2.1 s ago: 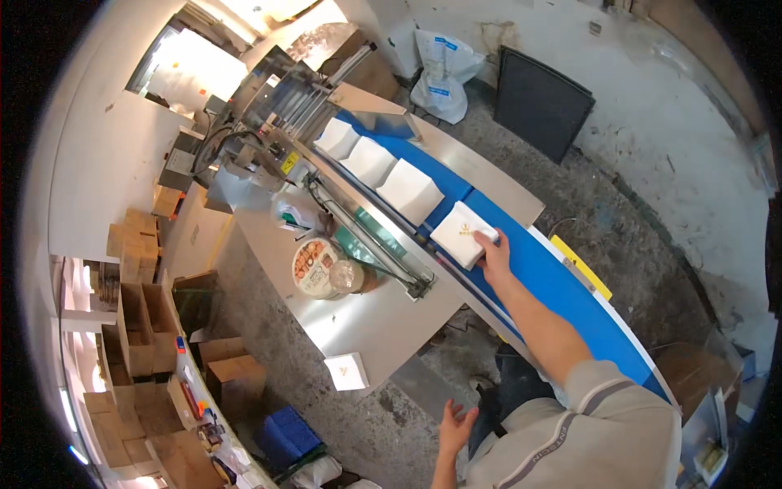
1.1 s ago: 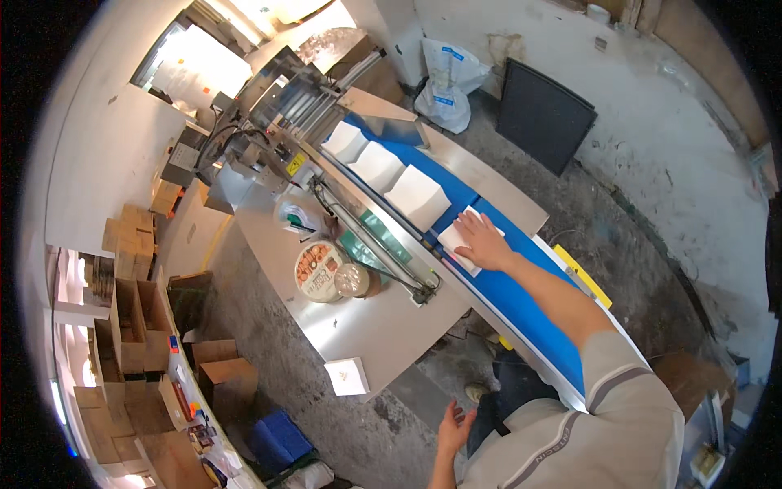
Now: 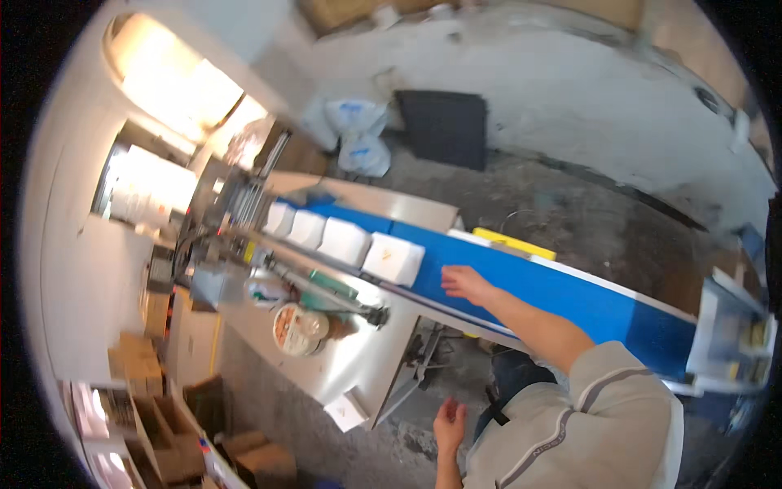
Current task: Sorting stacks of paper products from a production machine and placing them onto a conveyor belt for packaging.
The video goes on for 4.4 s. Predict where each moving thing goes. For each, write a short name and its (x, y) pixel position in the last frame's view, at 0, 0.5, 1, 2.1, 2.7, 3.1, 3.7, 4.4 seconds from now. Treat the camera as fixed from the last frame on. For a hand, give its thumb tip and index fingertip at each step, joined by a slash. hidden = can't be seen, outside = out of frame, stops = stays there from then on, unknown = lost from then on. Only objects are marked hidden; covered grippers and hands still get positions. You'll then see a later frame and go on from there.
white napkin stack with gold logo: hidden hidden hidden hidden hidden hidden (768, 326) (732, 321)
yellow tape-wrapped cylindrical weight: hidden (766, 328) (766, 328) (762, 329) (752, 357) stops
left hand: (469, 408)/(456, 400) (558, 430)/(555, 429) (664, 428)/(666, 415) (758, 312)/(751, 309) unknown
right hand: (446, 270)/(444, 275) (660, 364)/(644, 359) (728, 397)/(723, 391) (757, 344)/(768, 323) unknown

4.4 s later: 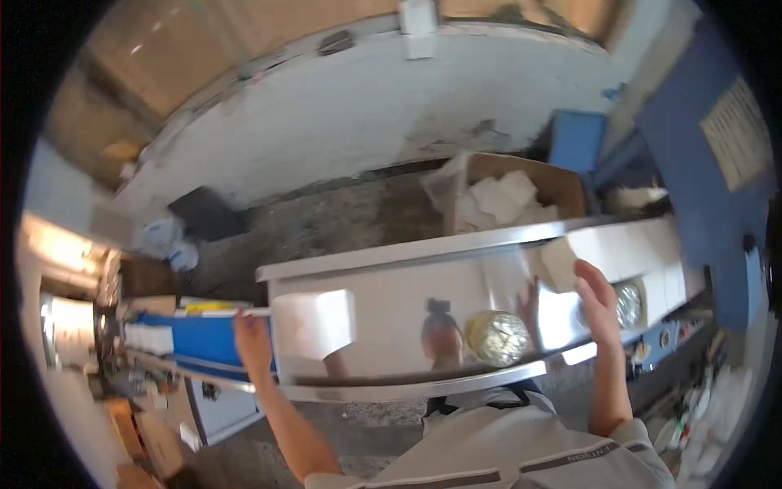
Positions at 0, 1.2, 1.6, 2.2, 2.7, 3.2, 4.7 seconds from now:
white napkin stack with gold logo: (572, 259) (574, 254) (456, 271) (388, 303) stops
white napkin stack with gold logo: (587, 249) (587, 249) (587, 249) (587, 249) (572, 250) (581, 255) (448, 288)
yellow tape-wrapped cylindrical weight: (497, 337) (497, 337) (497, 337) (498, 335) (561, 326) stops
left hand: (278, 313)/(267, 301) (589, 250)/(565, 221) (437, 280)/(432, 248) (503, 329)/(482, 314) (606, 241)/(574, 222) (622, 240)/(595, 212) (433, 285)/(422, 258)
right hand: (586, 284)/(585, 265) (619, 299)/(614, 280) (611, 284)/(609, 263) (608, 285)/(609, 263) (629, 306)/(629, 279) (639, 314)/(639, 291) (627, 270)/(628, 251)

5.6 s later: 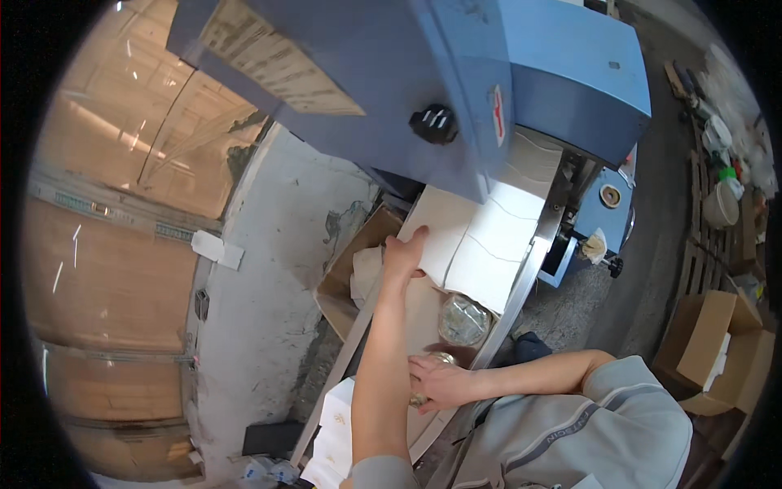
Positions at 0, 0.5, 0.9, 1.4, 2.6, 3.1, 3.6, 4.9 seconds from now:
white napkin stack with gold logo: (430, 247) (423, 267) (325, 344) (408, 390) (373, 381) stops
plain white napkin stack: (480, 278) (480, 278) (480, 278) (480, 278) (480, 278) (480, 278) (482, 261) (439, 425)
yellow tape-wrapped cylindrical weight: (429, 378) (428, 378) (405, 342) (423, 265) stops
silver-topped cylindrical weight: (464, 320) (464, 320) (464, 320) (464, 320) (452, 331) (469, 351) (569, 312) (480, 292)
left hand: (430, 227)/(408, 240) (403, 262)/(399, 260) (313, 380)/(305, 353) (369, 424)/(370, 386) (382, 423)/(372, 411) (430, 358)/(429, 347) (488, 267)/(454, 265) (443, 440)/(429, 408)
right hand: (428, 409)/(403, 378) (437, 408)/(404, 386) (422, 356)/(392, 331) (404, 340)/(406, 325) (439, 359)/(416, 326) (498, 368)/(461, 326) (592, 310)/(569, 269) (481, 336)/(475, 304)

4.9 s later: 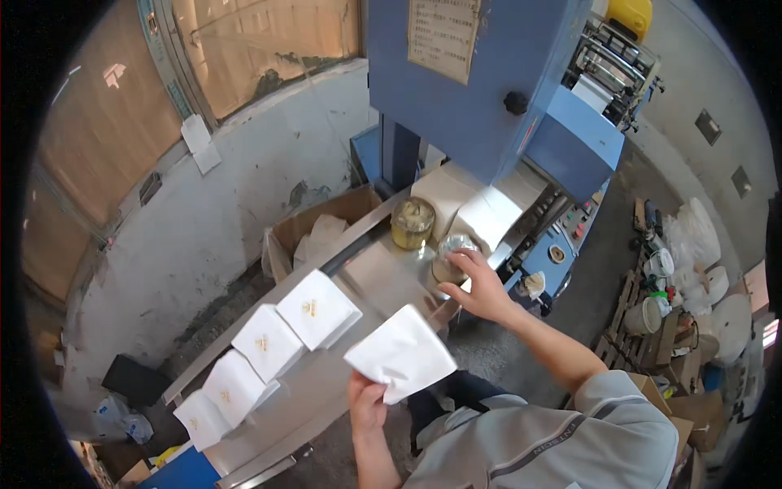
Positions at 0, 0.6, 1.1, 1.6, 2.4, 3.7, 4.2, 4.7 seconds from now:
white napkin stack with gold logo: (202, 419) (202, 419) (202, 419) (202, 419) (202, 419) (202, 419) (202, 419) (216, 413)
plain white napkin stack: (401, 355) (467, 434) outside outside outside outside stops
left hand: (386, 388)/(376, 351) (440, 429)/(447, 417) outside outside outside outside (187, 434)/(200, 427) (194, 426)/(204, 421)
right hand: (453, 288)/(456, 258) (494, 414)/(474, 398) outside/(434, 472) outside (158, 488)/(161, 476) (199, 488)/(201, 482) (336, 320)/(358, 304) (305, 303)/(318, 294)

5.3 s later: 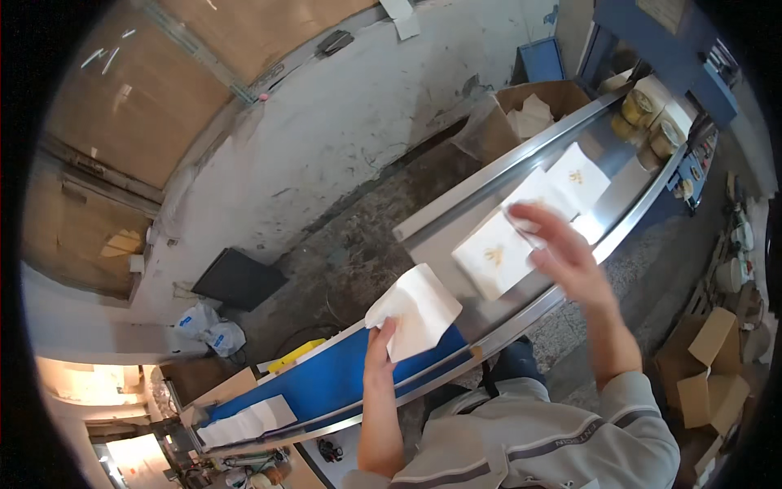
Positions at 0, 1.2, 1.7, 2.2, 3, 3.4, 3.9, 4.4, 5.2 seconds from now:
white napkin stack with gold logo: (413, 312) (300, 399) stops
white napkin stack with gold logo: (495, 254) (495, 254) (495, 254) (446, 294) (333, 383) (339, 376) (329, 381) stops
white napkin stack with gold logo: (535, 203) (535, 203) (535, 203) (492, 243) (474, 266) (474, 266) (474, 266) (441, 292) (349, 374)
white napkin stack with gold logo: (577, 178) (577, 178) (577, 178) (548, 211) (526, 242) (526, 242) (526, 242) (500, 259) (490, 267)
left hand: (392, 321)/(394, 310) (284, 381)/(290, 378) (394, 323)/(398, 313) (426, 290)/(440, 282) (326, 374)/(337, 369) (331, 368)/(332, 365) (358, 338)/(353, 323) (417, 281)/(436, 273) (361, 355)/(370, 349)
right hand: (529, 253)/(522, 206) (314, 393)/(320, 378) (603, 165)/(613, 153) (563, 208)/(560, 198) (331, 373)/(342, 362) (330, 380)/(356, 363) (540, 238)/(546, 216) (516, 245)/(516, 228) (363, 359)/(377, 347)

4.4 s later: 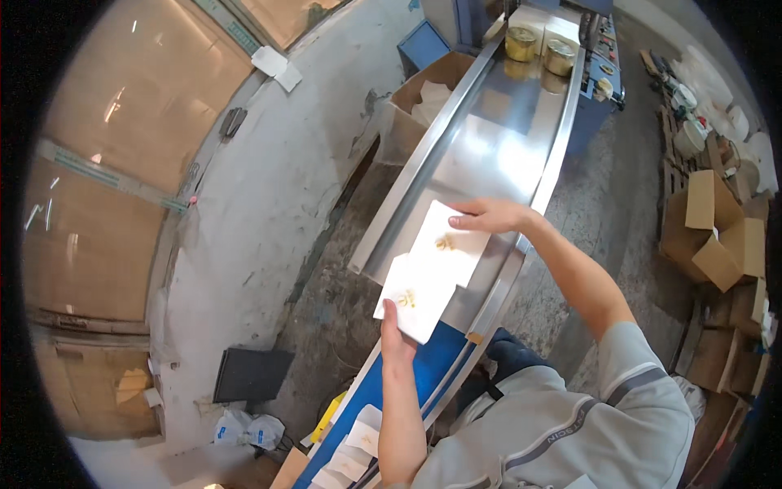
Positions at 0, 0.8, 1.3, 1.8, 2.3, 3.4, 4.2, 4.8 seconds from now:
white napkin stack with gold logo: (413, 297) (377, 416) (374, 415) (340, 448) (340, 448) (340, 448) (340, 448) hidden
white napkin stack with gold logo: (450, 243) (447, 255) (447, 255) (433, 273) (388, 368) (420, 369) (435, 387) hidden
left hand: (390, 301)/(405, 288) (381, 397)/(388, 388) (371, 397)/(370, 397) (402, 309)/(411, 300) (351, 371)/(375, 351) (404, 370)/(395, 363) (494, 454)/(490, 439) (597, 426)/(589, 413)
right hand: (454, 222)/(449, 210) (384, 398)/(392, 383) (392, 396)/(387, 373) (434, 255)/(439, 235) (396, 330)/(405, 320) (423, 356)/(429, 335) (537, 385)/(534, 366) (631, 345)/(628, 338)

